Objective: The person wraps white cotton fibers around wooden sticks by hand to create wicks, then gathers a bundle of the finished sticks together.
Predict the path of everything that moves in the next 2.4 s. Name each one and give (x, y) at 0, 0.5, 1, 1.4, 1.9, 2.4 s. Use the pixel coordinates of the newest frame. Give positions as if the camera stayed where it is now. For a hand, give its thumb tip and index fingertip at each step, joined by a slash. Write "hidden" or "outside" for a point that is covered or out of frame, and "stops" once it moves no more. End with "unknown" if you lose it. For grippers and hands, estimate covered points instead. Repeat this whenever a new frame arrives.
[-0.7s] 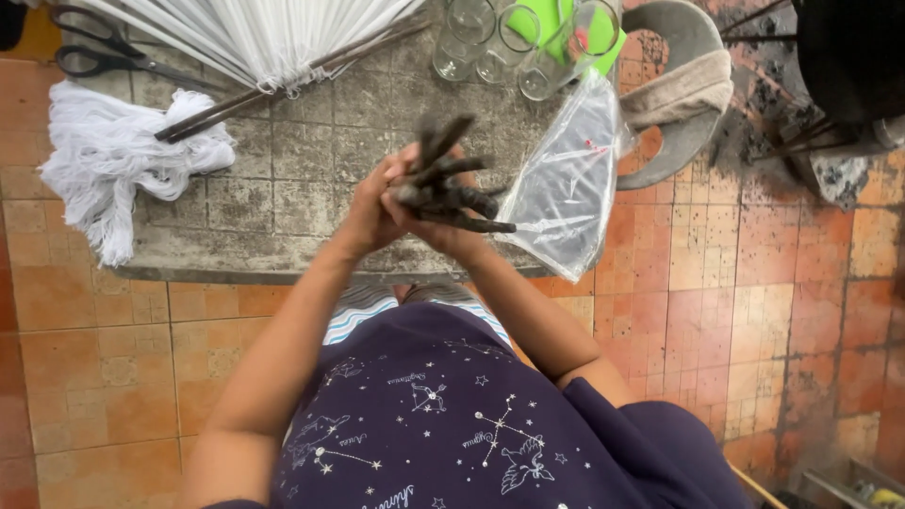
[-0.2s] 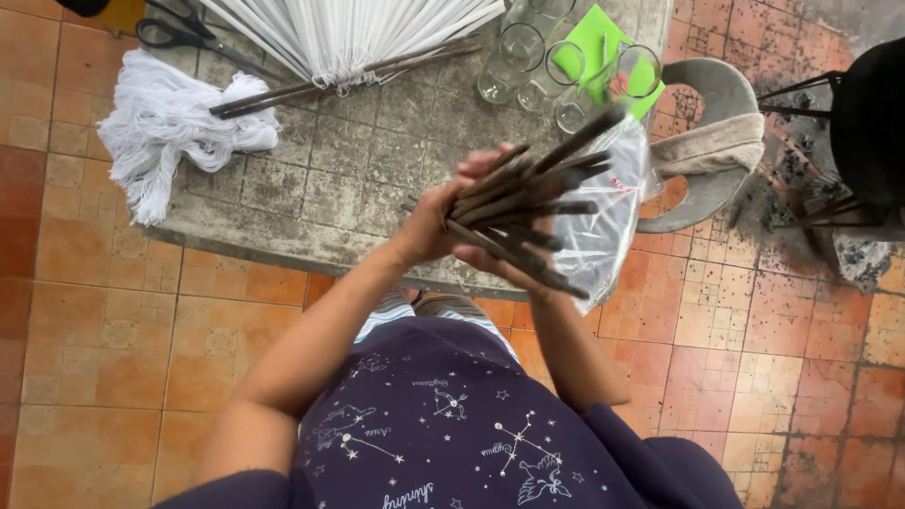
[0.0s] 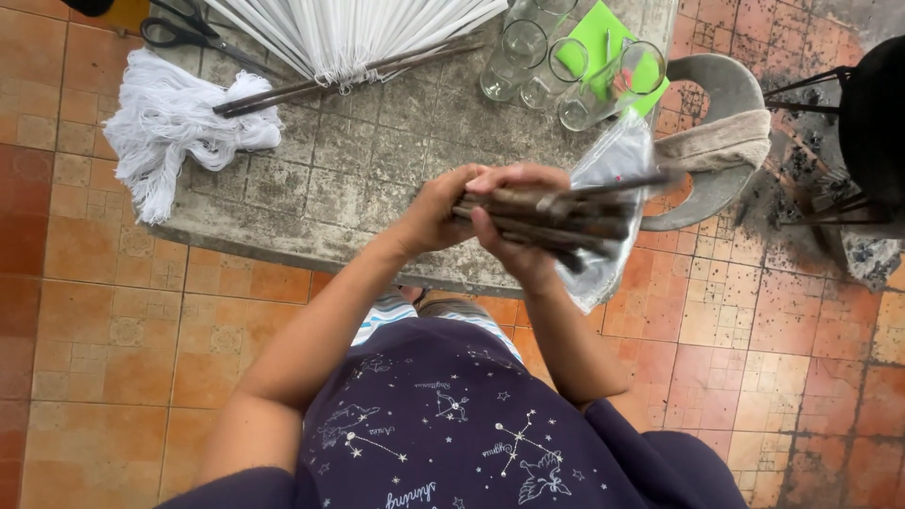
bundle of dark wooden sticks: (537, 215) (505, 203) (497, 193) (580, 292) (509, 130) (430, 85)
left hand: (493, 220)/(498, 183) (470, 190)/(481, 165) (478, 198)/(495, 148) (502, 295)/(531, 242) (478, 227)/(473, 206) (489, 173)/(475, 148)
right hand: (471, 222)/(503, 174) (463, 162)/(515, 154) (460, 153)/(505, 139) (569, 253)/(597, 253) (514, 70)/(503, 85) (462, 248)/(441, 235)

